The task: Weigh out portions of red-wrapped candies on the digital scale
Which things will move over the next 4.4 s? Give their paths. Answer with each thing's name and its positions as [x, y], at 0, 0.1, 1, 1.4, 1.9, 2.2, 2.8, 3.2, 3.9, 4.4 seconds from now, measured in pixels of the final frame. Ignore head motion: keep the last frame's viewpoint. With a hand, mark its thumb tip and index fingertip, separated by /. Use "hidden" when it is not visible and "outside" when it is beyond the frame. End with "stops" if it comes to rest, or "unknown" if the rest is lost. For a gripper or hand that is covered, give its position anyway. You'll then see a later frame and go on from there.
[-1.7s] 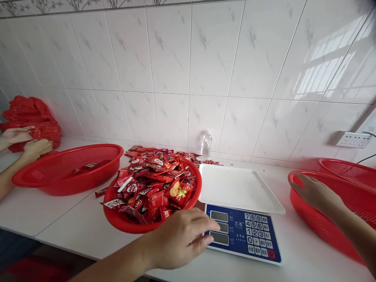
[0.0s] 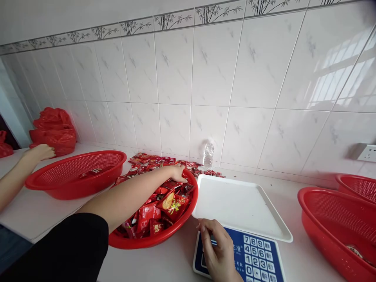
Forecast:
square red candy packet: hidden hidden [187, 168] [214, 196] [217, 195] stops
small red patterned candy: hidden hidden hidden hidden hidden hidden hidden [187, 169] [188, 167] [203, 196]
left hand: [187, 185]/[185, 170] [184, 186]/[184, 176] [185, 171]/[186, 169] [206, 189]/[210, 184] [177, 191]/[184, 185] [178, 180]/[181, 181] [178, 185]/[181, 182] [183, 169]/[185, 170] [187, 172]/[187, 171] [208, 202]/[212, 191]
right hand: [204, 231]/[198, 227] [207, 228]/[201, 223] [223, 207]/[221, 197] [229, 211]/[226, 201] [225, 215]/[220, 206] [225, 214]/[219, 206] [226, 215]/[220, 208] [228, 214]/[222, 208] [231, 214]/[224, 208] [232, 212]/[225, 206]

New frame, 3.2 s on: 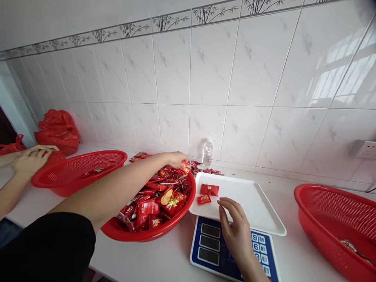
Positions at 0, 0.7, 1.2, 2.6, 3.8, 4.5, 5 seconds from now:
square red candy packet: [209, 190] [209, 190] [209, 190] [222, 192] [216, 194] [221, 196] [221, 196]
small red patterned candy: [185, 167] [185, 165] [200, 193] [198, 199] hidden [198, 168] hidden
left hand: [181, 166]/[183, 167] [185, 170]/[184, 168] [205, 198]/[209, 188] [217, 205]/[224, 187] [199, 198]/[210, 194] [196, 176]/[201, 174] [178, 178]/[183, 177]
right hand: [223, 209]/[217, 204] [225, 208]/[219, 203] [226, 207]/[221, 201] [234, 209]/[230, 202] [228, 211]/[223, 205] stops

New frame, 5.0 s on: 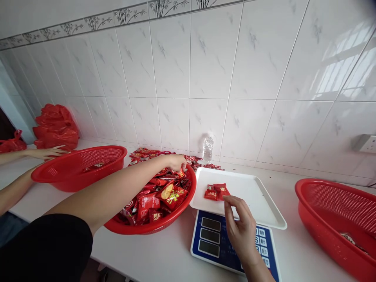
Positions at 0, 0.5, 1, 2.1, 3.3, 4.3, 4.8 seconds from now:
small orange-red candy: [182, 172] [203, 183] stops
white and red candy packet: hidden hidden hidden hidden hidden [204, 170] [209, 177]
left hand: [178, 173]/[183, 172] [199, 178]/[206, 178] [184, 187]/[184, 184] [211, 181]/[215, 172] unknown

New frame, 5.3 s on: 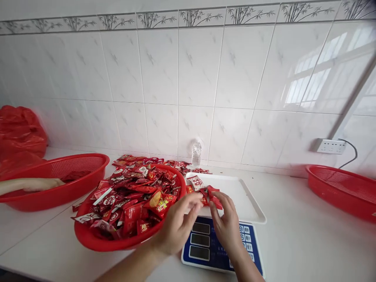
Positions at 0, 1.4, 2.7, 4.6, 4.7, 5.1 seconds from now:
white and red candy packet: [196, 183] [196, 183] [196, 183] [286, 182] [299, 197] [302, 205]
left hand: [197, 204]/[203, 194] [194, 235]/[200, 231] [197, 235]/[202, 228] [196, 239]/[203, 237] stops
right hand: [211, 203]/[210, 194] [203, 183]/[205, 186] [259, 185]/[260, 180] [283, 180]/[294, 190] [293, 185]/[310, 198] [290, 196]/[297, 206]

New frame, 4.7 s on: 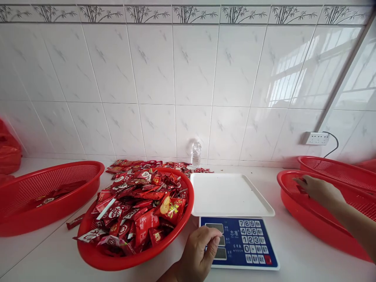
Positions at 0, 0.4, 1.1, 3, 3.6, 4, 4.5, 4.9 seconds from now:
white and red candy packet: [301, 186] [308, 194] [324, 211] stops
long red candy packet: hidden hidden hidden hidden [201, 186] [211, 199] stops
slim orange-red candy: hidden hidden hidden hidden [204, 172] [218, 184] stops
left hand: [217, 241]/[223, 238] [216, 239]/[222, 238] [219, 242]/[225, 241] [177, 185]/[179, 182] [201, 183]/[204, 177] [200, 185]/[201, 178] [180, 198]/[184, 193] [178, 191]/[180, 188]
right hand: [294, 175]/[310, 186] [292, 186]/[299, 195] [220, 191]/[218, 187] [219, 206]/[213, 202] stops

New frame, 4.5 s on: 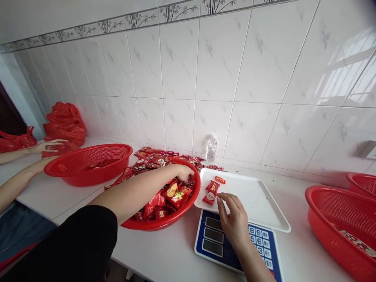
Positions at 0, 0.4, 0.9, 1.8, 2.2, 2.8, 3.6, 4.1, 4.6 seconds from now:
long red candy packet: [211, 192] [211, 192] [211, 192] [211, 192] [215, 193] [225, 191] stops
red candy packet with white edge: hidden hidden [191, 160] [215, 183] [212, 185] [207, 188] stops
small red and white candy: hidden hidden hidden hidden hidden hidden [198, 170] [218, 187] [218, 187]
left hand: [187, 186]/[191, 183] [185, 179]/[188, 177] [190, 166]/[192, 165] [208, 188]/[216, 189] [207, 198]/[224, 184] [215, 188]/[221, 175] [200, 170]/[200, 168] [208, 179]/[209, 173] [185, 186]/[191, 184]

